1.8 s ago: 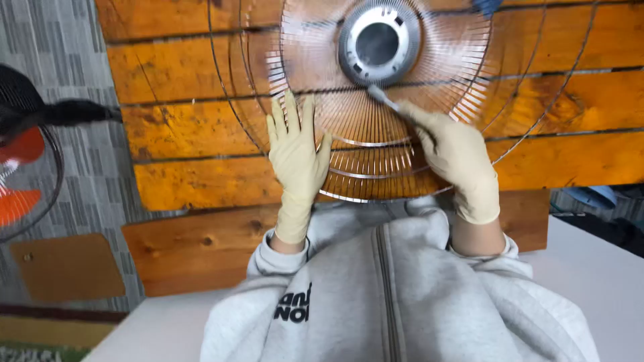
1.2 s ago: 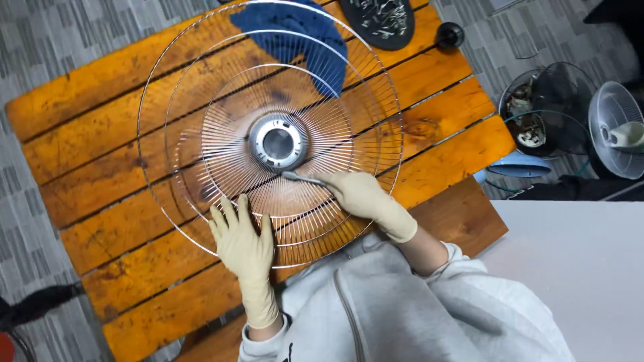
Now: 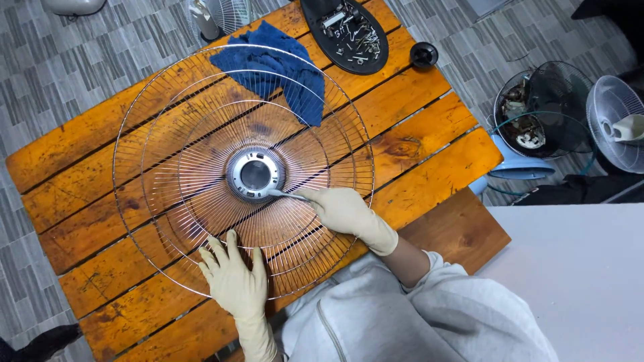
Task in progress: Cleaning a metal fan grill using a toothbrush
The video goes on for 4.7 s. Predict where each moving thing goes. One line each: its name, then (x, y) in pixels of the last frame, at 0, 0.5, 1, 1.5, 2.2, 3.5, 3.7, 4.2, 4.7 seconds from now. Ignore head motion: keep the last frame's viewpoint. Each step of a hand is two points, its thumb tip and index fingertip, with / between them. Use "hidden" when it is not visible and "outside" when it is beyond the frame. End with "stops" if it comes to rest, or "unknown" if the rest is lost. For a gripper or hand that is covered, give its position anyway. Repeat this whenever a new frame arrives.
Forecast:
round metal wire fan grill: (255, 173) (268, 178) (271, 175) stops
grey toothbrush: (294, 196) (292, 247) (304, 203) (298, 241) (295, 210) (295, 240) (294, 232) (301, 211) (298, 239)
left hand: (254, 247)/(229, 231) (240, 243)/(224, 225) (300, 256)/(258, 236) (295, 250)/(252, 235) stops
right hand: (312, 201)/(295, 191) (310, 248)/(304, 248) (323, 213)/(313, 206) (323, 247)/(314, 239) (322, 220)/(307, 209) (315, 240)/(302, 236) (312, 238)/(293, 230) (324, 216)/(308, 209) (319, 240)/(302, 233)

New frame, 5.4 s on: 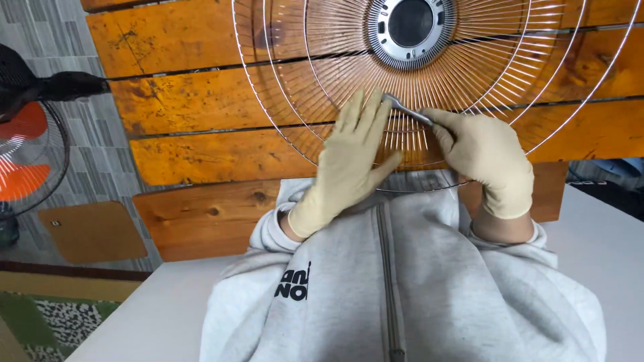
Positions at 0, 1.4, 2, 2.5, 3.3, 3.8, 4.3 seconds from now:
grey toothbrush: (415, 115) (399, 128) (437, 75) (417, 125) (420, 90) (405, 112) (443, 70)
left hand: (406, 153)/(389, 100) (382, 122)/(355, 72) (383, 116)/(353, 71) (381, 114)/(359, 68) (384, 142)/(361, 99) (391, 139)/(364, 97) (387, 137)/(366, 96)
right hand: (439, 128)/(424, 111) (422, 143)/(413, 129) (459, 85)/(455, 76) (441, 130)/(430, 125) (438, 123)/(415, 77) (430, 132)/(403, 104) (469, 89)/(456, 60)

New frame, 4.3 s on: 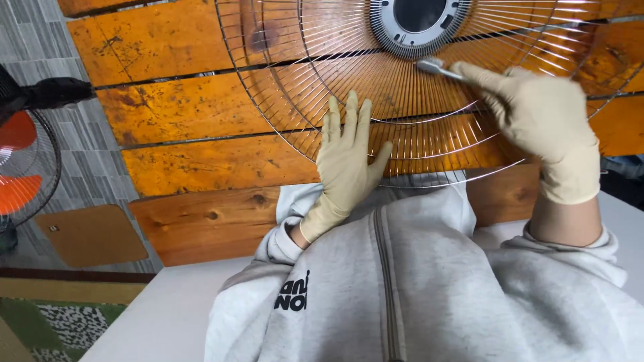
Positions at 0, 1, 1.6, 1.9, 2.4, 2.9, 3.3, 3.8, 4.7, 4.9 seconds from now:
round metal wire fan grill: (419, 10) (422, 7) (415, 13) (412, 27) (405, 10) (409, 17) (403, 29) (401, 24) stops
grey toothbrush: (449, 73) (455, 88) (455, 73) (419, 91) (407, 125) (451, 94) (416, 106) (394, 133) (413, 92) (427, 113)
left hand: (390, 142)/(367, 100) (389, 140)/(370, 99) (281, 47)/(283, 18) (346, 93)/(320, 30) (352, 92)/(318, 39) (346, 86)/(320, 31) (339, 81)/(300, 16) (368, 127)/(333, 62) (365, 124)/(333, 56) (365, 125)/(334, 57)
right hand: (477, 94)/(464, 62) (484, 95)/(492, 103) (472, 85)/(478, 77) (433, 99)/(441, 91) (420, 129)/(431, 129) (462, 99)/(493, 114) (432, 115)/(441, 116) (407, 139)/(422, 136) (427, 103)/(442, 106) (443, 122)/(454, 113)

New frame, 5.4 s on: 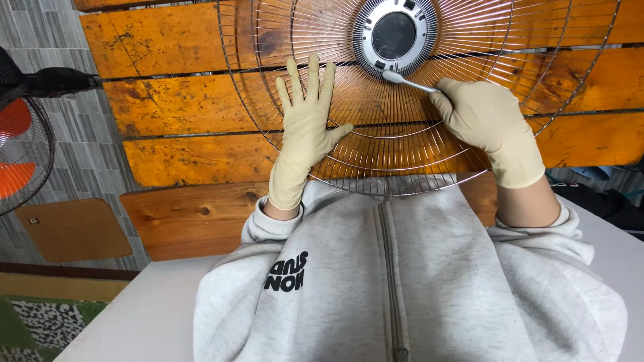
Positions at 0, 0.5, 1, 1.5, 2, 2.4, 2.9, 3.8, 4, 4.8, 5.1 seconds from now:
round metal wire fan grill: (393, 35) (395, 35) (396, 35) (398, 37) (397, 34) (398, 36) (399, 35) (394, 30) (392, 25) (374, 44) (375, 38)
grey toothbrush: (418, 86) (416, 80) (410, 80) (405, 87) (405, 82) (406, 94) (409, 111) (371, 126) (379, 107) (374, 125) (369, 128)
left hand: (356, 128)/(332, 64) (356, 121)/(332, 61) (354, 120)/(333, 60) (354, 120)/(334, 59) (351, 112)/(332, 58) (349, 110)/(331, 55) (347, 107)/(331, 54) (346, 108)/(330, 50) (339, 94)/(330, 42) (338, 123)/(307, 75) (343, 121)/(310, 69)
right hand: (432, 94)/(445, 99) (435, 95)/(417, 66) (433, 99)/(404, 72) (442, 111)/(400, 82) (437, 100)/(404, 76) (439, 116)/(395, 86) (439, 126)/(394, 99) (415, 138)/(358, 117) (416, 126)/(365, 97) (393, 131)/(401, 129) (388, 136)/(395, 131)

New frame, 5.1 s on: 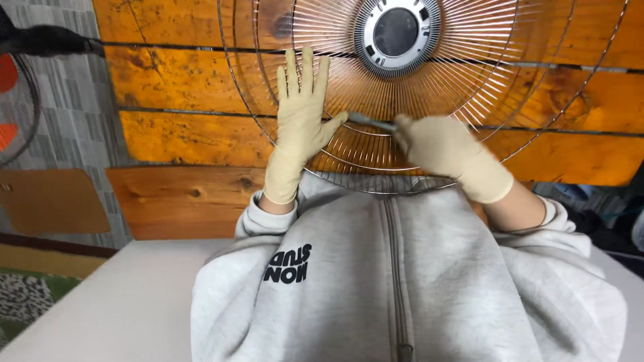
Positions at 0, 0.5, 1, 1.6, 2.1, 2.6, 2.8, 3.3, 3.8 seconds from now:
round metal wire fan grill: (395, 32) (398, 28) (404, 31) (405, 28) (409, 27) (406, 16) (406, 13) (411, 8) (411, 7)
grey toothbrush: (377, 124) (420, 95) (395, 129) (419, 87) (411, 99) (414, 86) (414, 80) (419, 78) (419, 78)
left hand: (352, 113)/(326, 56) (352, 113)/(330, 52) (344, 106)/(334, 43) (345, 104)/(339, 41) (345, 103)/(341, 37) (343, 92)/(337, 37) (345, 88)/(338, 31) (348, 81)/(343, 24) (348, 79)/(344, 20)
right hand: (396, 134)/(403, 129) (436, 105)/(441, 105) (411, 137)/(413, 127) (434, 100)/(445, 99) (424, 111)/(434, 113) (429, 98)/(421, 95) (430, 92)/(421, 88) (432, 93)/(424, 90) (434, 92)/(427, 90)

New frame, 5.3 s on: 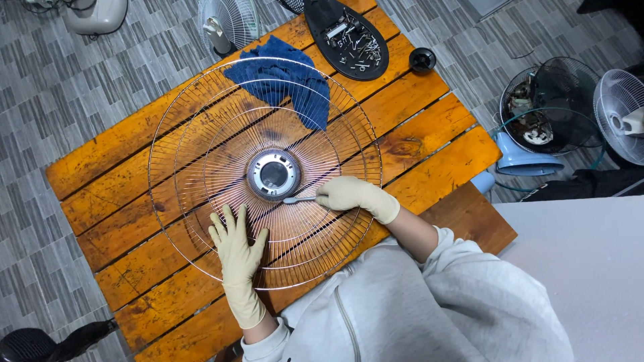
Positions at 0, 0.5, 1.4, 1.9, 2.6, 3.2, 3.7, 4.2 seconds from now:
grey toothbrush: (305, 199) (305, 199) (304, 199) (304, 199) (312, 228) (305, 218) (303, 212) (289, 210)
left hand: (268, 231)/(243, 206) (268, 231)/(243, 206) (275, 234)/(241, 205) (282, 241)/(229, 202) (276, 242)/(244, 205) (246, 228)/(217, 207) (310, 254)/(267, 236) (305, 248)/(266, 230)
right hand: (316, 200)/(320, 201) (315, 199)/(318, 200) (316, 200)/(317, 200) (316, 200)/(319, 201) (324, 230)/(334, 226) (323, 227)/(298, 213) (323, 218)/(297, 211) (316, 213)/(282, 206)

